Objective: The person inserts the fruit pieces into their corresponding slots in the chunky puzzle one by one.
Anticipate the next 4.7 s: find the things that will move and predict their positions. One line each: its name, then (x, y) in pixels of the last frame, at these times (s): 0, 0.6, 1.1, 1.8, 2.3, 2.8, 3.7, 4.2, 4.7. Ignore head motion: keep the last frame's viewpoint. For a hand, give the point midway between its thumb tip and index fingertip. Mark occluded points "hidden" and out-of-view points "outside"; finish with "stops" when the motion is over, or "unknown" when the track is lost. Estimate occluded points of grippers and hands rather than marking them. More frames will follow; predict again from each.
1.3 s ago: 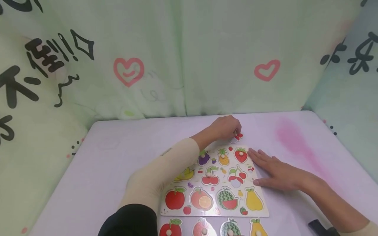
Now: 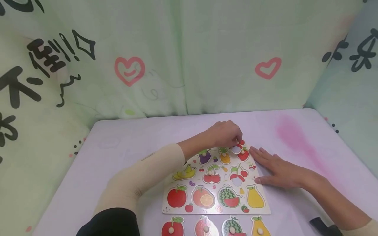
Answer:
red and white lychee puzzle piece: (237, 147) (236, 171) (239, 177) stops
left hand: (242, 142) (242, 165) (244, 172) (244, 173) (246, 172) (235, 177) (185, 218) (182, 231) (182, 233)

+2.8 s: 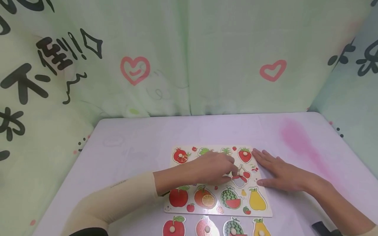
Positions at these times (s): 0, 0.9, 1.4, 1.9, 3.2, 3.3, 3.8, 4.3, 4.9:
red apple puzzle piece: (174, 227) (174, 227) (175, 229) (178, 229) (180, 198) stops
left hand: (238, 178) (186, 218) (183, 231) (183, 232) (186, 198) (186, 198) (186, 197) (186, 199) (191, 197)

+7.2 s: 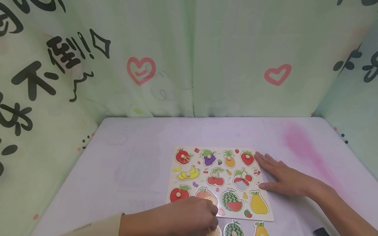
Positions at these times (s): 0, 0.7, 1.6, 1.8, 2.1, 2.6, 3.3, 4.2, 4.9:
orange fruit puzzle piece: (213, 231) (208, 203) (208, 200) (208, 200) (208, 201) (209, 202) hidden (205, 196) (205, 196)
left hand: (218, 230) (211, 200) (213, 196) (212, 196) (212, 197) (213, 198) (227, 210) outside (239, 229)

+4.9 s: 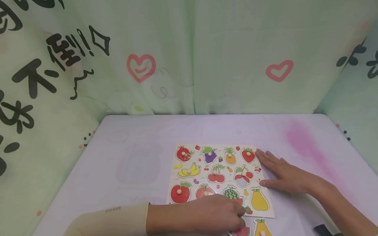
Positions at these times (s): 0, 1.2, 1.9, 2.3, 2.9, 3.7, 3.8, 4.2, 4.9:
watermelon puzzle piece: (240, 230) (235, 201) (235, 201) (235, 201) (234, 198) (231, 194) (231, 194) (231, 194) hidden
yellow pear puzzle piece: (262, 229) (262, 229) (262, 229) (262, 229) (262, 229) hidden hidden hidden (262, 214)
left hand: (240, 226) (237, 199) (235, 200) (235, 202) (252, 209) outside outside outside (264, 209)

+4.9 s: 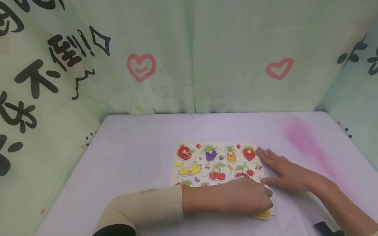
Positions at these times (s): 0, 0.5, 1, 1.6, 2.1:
yellow pear puzzle piece: (263, 212) (262, 202) (262, 201) (263, 202) hidden
left hand: (265, 207) (262, 196) stops

